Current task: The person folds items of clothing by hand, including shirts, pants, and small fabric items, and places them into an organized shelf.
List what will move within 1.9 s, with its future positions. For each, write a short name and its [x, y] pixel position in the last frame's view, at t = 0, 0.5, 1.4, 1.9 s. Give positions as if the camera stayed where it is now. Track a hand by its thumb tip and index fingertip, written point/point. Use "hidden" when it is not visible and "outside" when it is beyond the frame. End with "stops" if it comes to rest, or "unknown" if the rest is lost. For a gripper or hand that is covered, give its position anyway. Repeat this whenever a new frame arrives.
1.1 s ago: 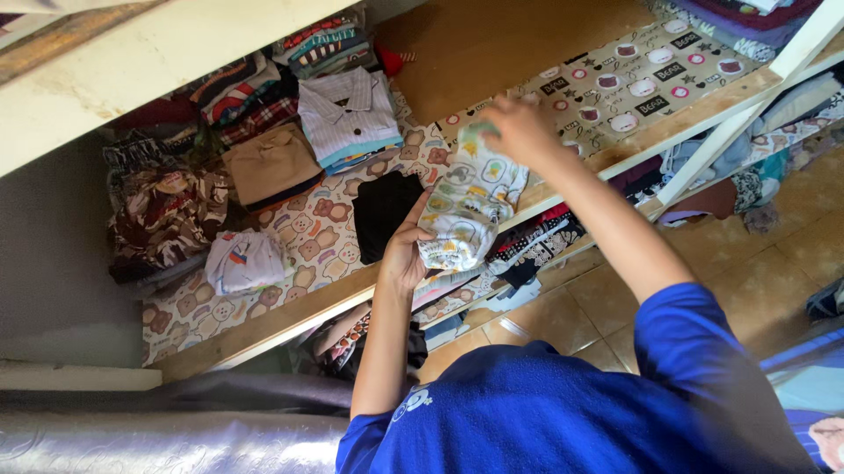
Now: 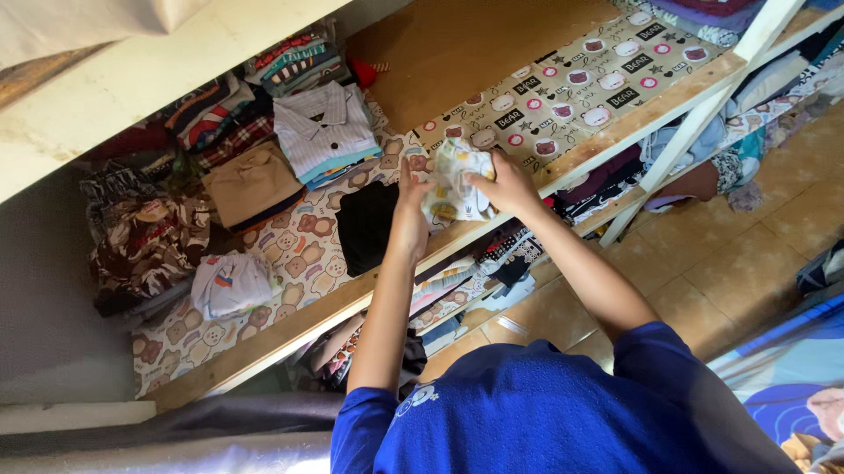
white garment with yellow and green print: [458, 182] [454, 193] [425, 191] [374, 224]
left hand: [431, 185]/[416, 159] [485, 222]/[475, 193] [409, 188]/[404, 172] [355, 220]/[336, 204]
right hand: [470, 181]/[484, 164] [461, 177]/[448, 169] [440, 170]/[441, 141] [369, 204]/[369, 181]

